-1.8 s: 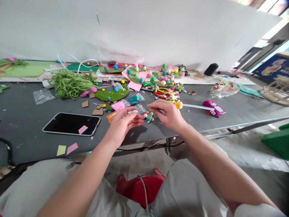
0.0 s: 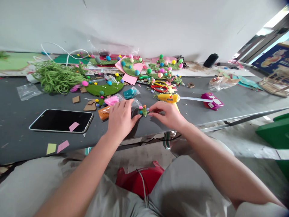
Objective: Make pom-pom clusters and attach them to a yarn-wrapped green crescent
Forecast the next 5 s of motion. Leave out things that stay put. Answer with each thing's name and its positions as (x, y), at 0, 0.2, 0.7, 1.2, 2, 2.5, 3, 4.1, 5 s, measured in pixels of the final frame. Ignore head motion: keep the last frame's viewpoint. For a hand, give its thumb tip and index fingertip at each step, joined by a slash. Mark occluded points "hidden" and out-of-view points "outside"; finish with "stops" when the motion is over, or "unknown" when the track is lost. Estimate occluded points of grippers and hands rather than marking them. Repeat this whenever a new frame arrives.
yellow hot glue gun: (169, 98) (169, 98) (169, 98) (169, 98) (169, 98) (170, 99) (168, 106) (164, 111) (174, 105)
left hand: (138, 115)/(134, 102) (137, 114)/(135, 103) (135, 112)/(141, 104) (138, 114)/(141, 106) (139, 105)/(139, 113) (144, 111)/(140, 115) (140, 109)/(138, 114) (142, 111)/(140, 115) (145, 114)/(144, 111)
right hand: (150, 114)/(149, 113) (150, 113)/(147, 111) (147, 113)/(147, 115) (150, 110)/(146, 108) (165, 126)/(172, 128) (166, 105)/(176, 109) (164, 112)/(166, 118) (161, 118)/(163, 120) (169, 111)/(175, 117)

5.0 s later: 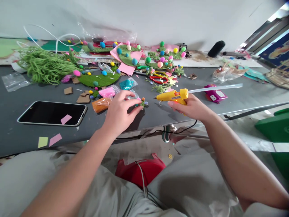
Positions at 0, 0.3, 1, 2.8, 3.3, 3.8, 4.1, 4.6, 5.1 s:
yellow hot glue gun: (174, 96) (174, 97) (175, 97) (195, 86) stops
left hand: (142, 106)/(141, 103) (143, 107)/(144, 105) (142, 107)/(143, 105) (141, 108)/(134, 92) (141, 110)/(134, 91) (136, 113)/(134, 90) (131, 113)/(131, 87) (128, 111)/(131, 89) (127, 110)/(132, 88)
right hand: (168, 103)/(174, 110) (168, 104)/(172, 108) (169, 105)/(168, 105) (188, 94)/(196, 99) (150, 110)/(151, 100) (148, 110)/(145, 103) (151, 109)/(147, 100) (166, 69)/(172, 54) (168, 70)/(170, 59)

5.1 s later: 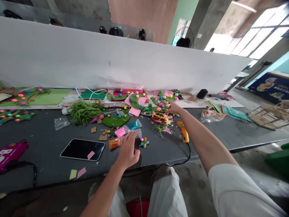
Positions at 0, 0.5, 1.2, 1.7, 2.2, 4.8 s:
small green star with pom-poms: hidden hidden hidden hidden (153, 114) (144, 125)
left hand: (134, 149)/(139, 133) (134, 148)/(138, 133) (135, 145)/(136, 133) (135, 143)/(134, 131) (136, 142)/(133, 129) (134, 143)/(134, 131)
right hand: (165, 112)/(167, 104) (167, 111)/(168, 102) (150, 137)/(149, 125) (153, 118)/(156, 110) (152, 118)/(154, 110) unknown

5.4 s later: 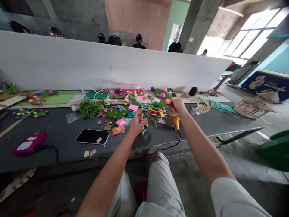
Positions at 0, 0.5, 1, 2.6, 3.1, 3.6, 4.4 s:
green yarn crescent with pom-poms: (163, 97) (163, 99) (165, 92) (163, 105) stops
left hand: (146, 119)/(142, 110) (149, 113)/(149, 114) (139, 114)/(140, 113) (131, 134)/(131, 134) stops
right hand: (169, 99)/(169, 100) (171, 101)/(173, 102) (177, 93)/(178, 92) (161, 104)/(161, 105) (141, 100)/(142, 100) (137, 103)/(138, 103) unknown

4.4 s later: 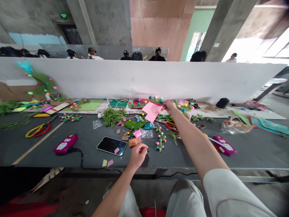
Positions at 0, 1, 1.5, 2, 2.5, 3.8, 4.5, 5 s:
green yarn crescent with pom-poms: hidden (153, 138) (152, 139) (151, 139) (152, 140) (182, 143) (159, 115) (161, 116)
green yarn scraps: (174, 136) (174, 136) (174, 136) (174, 136) (174, 136) hidden (174, 122) (175, 122)
left hand: (147, 149)/(148, 150) (157, 147)/(155, 140) (154, 147)/(151, 143) (154, 147)/(151, 143) (153, 147)/(150, 144) (182, 151)/(182, 151) (157, 119)/(157, 120) (158, 120)/(157, 120)

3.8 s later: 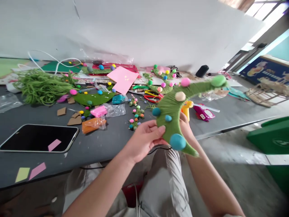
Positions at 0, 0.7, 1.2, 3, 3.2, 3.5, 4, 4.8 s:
green yarn crescent with pom-poms: (174, 112) (128, 67) (130, 70) hidden (124, 65) (123, 66) (139, 75) (137, 76)
left hand: (168, 127)/(166, 128) (127, 85)/(127, 85) (129, 87)/(128, 87) unknown
right hand: (169, 111)/(164, 112) (153, 91)/(152, 91) (148, 91)/(148, 90) (171, 123)/(168, 114) (167, 118)/(162, 111) (160, 107)/(156, 107) (162, 95)/(157, 91) (159, 107)/(151, 105)

